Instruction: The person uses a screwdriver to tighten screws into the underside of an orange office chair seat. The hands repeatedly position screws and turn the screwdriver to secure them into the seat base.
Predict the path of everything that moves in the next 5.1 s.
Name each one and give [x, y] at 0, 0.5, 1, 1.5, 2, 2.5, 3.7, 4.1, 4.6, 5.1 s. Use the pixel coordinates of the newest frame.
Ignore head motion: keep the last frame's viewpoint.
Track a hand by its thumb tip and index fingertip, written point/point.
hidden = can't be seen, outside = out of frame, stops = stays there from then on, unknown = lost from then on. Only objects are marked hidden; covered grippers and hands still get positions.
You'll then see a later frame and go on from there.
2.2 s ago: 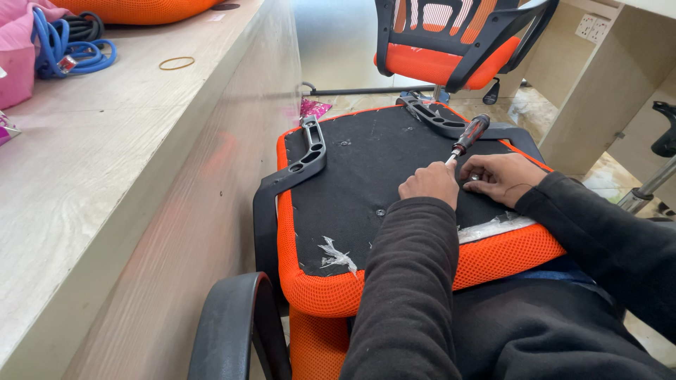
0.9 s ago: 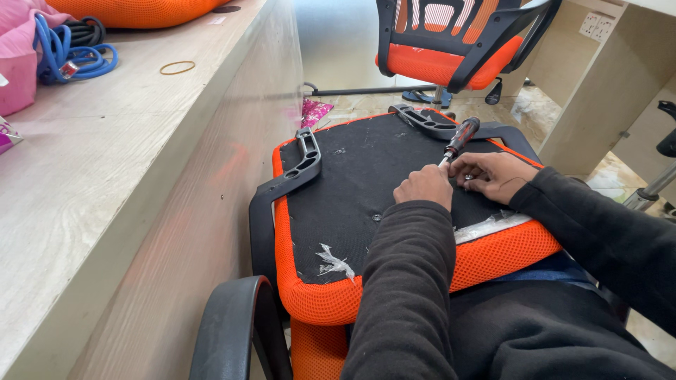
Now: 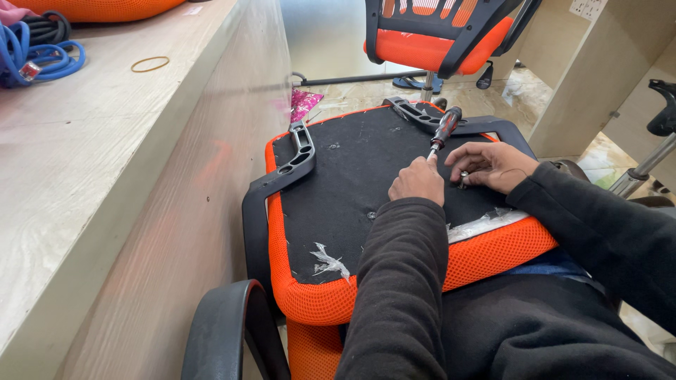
red and black screwdriver: [439, 139] [436, 140] [438, 123] [402, 136] [395, 145] [393, 144] [428, 132] [410, 137] stops
long dark screw: [464, 178] [462, 180] [450, 169] [444, 172] [441, 174] hidden hidden hidden hidden hidden
short silver screw: hidden hidden hidden hidden hidden hidden [467, 146] [463, 180] stops
silver screw: hidden hidden hidden hidden hidden hidden [446, 156] [431, 152] stops
left hand: [433, 154]/[428, 170] [431, 153]/[427, 169] [435, 136]/[449, 149] [418, 142]/[432, 150] [415, 143]/[428, 145] [416, 143]/[430, 144] [438, 157]/[440, 162] [422, 152]/[431, 164] stops
right hand: [466, 182]/[447, 166] [469, 174]/[452, 169] [460, 161]/[454, 155] [443, 164]/[439, 157] [445, 167]/[435, 158] [444, 175]/[436, 167] [473, 143]/[468, 133] [469, 179]/[459, 172] [452, 185]/[464, 180] [458, 181]/[460, 175]

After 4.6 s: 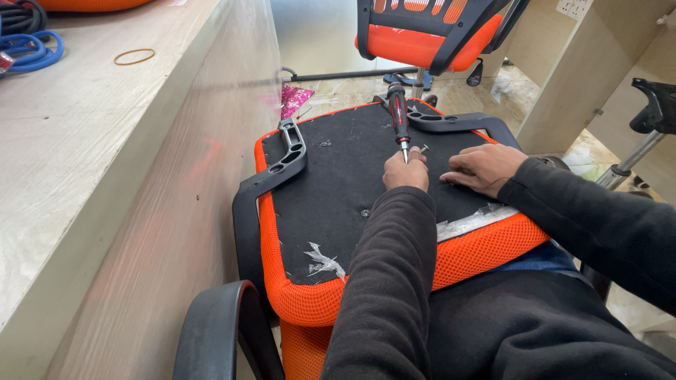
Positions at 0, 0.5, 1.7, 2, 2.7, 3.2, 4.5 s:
red and black screwdriver: [401, 134] [402, 134] [402, 136] [433, 138] [491, 105] [483, 101] [452, 113]
left hand: [415, 149]/[424, 161] [417, 149]/[425, 162] [415, 151]/[422, 161] [435, 161]/[429, 162] [424, 159]/[420, 161] [418, 152]/[415, 155] [459, 169]/[461, 161]
right hand: [445, 182]/[457, 177] [450, 179]/[452, 172] [446, 169]/[453, 165] [452, 133]/[442, 136] [500, 94]/[488, 88] [490, 99]/[479, 83] [458, 141]/[447, 135]

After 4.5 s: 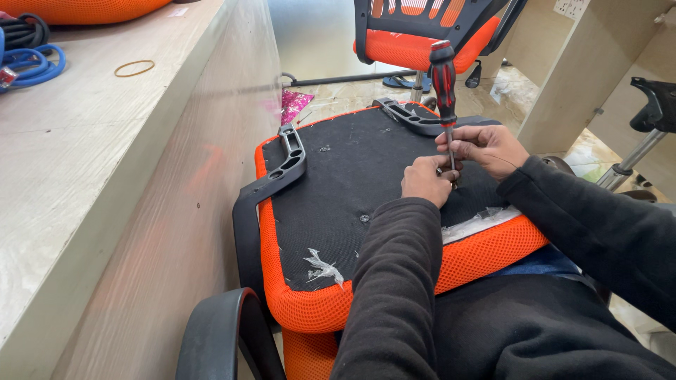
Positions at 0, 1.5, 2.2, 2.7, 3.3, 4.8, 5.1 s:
right hand: [455, 146]/[444, 140] [453, 148]/[451, 145] [451, 145]/[451, 143] [453, 148]/[449, 144] [452, 148]/[444, 144] [451, 122]/[447, 123] [461, 124]/[444, 120]

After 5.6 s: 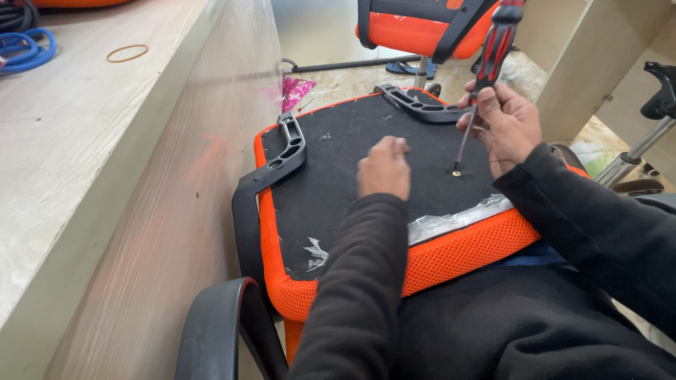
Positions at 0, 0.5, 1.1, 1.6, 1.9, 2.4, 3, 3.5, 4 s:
red and black screwdriver: [481, 91] [364, 129] [357, 141] [354, 142] [356, 145] [355, 145] [344, 145] [344, 145] [351, 141]
left hand: [399, 142]/[402, 152] [334, 180]/[337, 185] [361, 203]/[364, 192] [365, 202]/[365, 192] [368, 203]/[363, 194] [373, 204]/[367, 194] [371, 203]/[365, 198] stops
right hand: [483, 87]/[469, 89] [364, 138]/[354, 136] [358, 150]/[346, 147] [354, 145]/[346, 148] [359, 141]/[343, 151] [366, 136]/[343, 144] [351, 175]/[340, 150] [349, 179]/[342, 165] [351, 178]/[348, 169]

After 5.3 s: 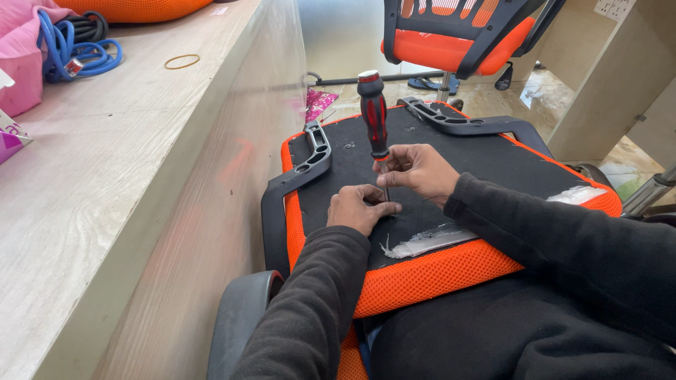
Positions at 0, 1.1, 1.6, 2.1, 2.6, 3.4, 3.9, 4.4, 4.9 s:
red and black screwdriver: [379, 149] [372, 145] [377, 146] [378, 145] [379, 142] [376, 146] [380, 137] stops
left hand: [396, 210]/[386, 203] [395, 206]/[384, 199] [397, 206]/[387, 197] [395, 204]/[390, 194] [392, 203]/[388, 193] [393, 196]/[391, 184] [394, 196]/[391, 186] [389, 190]/[387, 179] [392, 194]/[385, 186]
right hand: [381, 180]/[375, 168] [379, 181]/[374, 172] [381, 177]/[376, 169] [384, 172]/[375, 161] [385, 168]/[376, 162] [384, 170]/[377, 163] [385, 164]/[378, 158] [386, 163]/[378, 156] [380, 168]/[377, 160]

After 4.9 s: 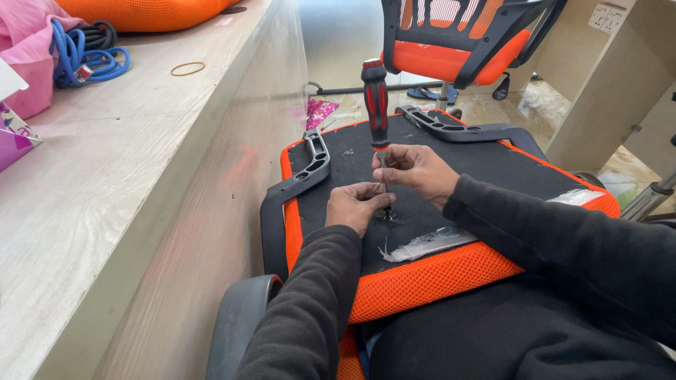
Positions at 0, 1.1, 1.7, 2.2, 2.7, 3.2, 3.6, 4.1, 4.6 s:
red and black screwdriver: [380, 141] [383, 141] [384, 137] [372, 152] [345, 181] [345, 181] [345, 181] [343, 183] [346, 174]
left hand: [392, 201]/[385, 193] [401, 218]/[388, 198] [399, 220]/[384, 199] [402, 219]/[384, 196] [356, 171]/[357, 185] [356, 172]/[359, 189] [357, 171]/[359, 187] [356, 172]/[358, 185] [337, 162]/[347, 175]
right hand: [380, 176]/[377, 167] [383, 174]/[378, 158] [384, 168]/[378, 163] [393, 173]/[380, 167] [372, 204]/[378, 192] [383, 219]/[376, 219] [383, 217]/[376, 214] [383, 204]/[374, 202] [378, 195]/[373, 195]

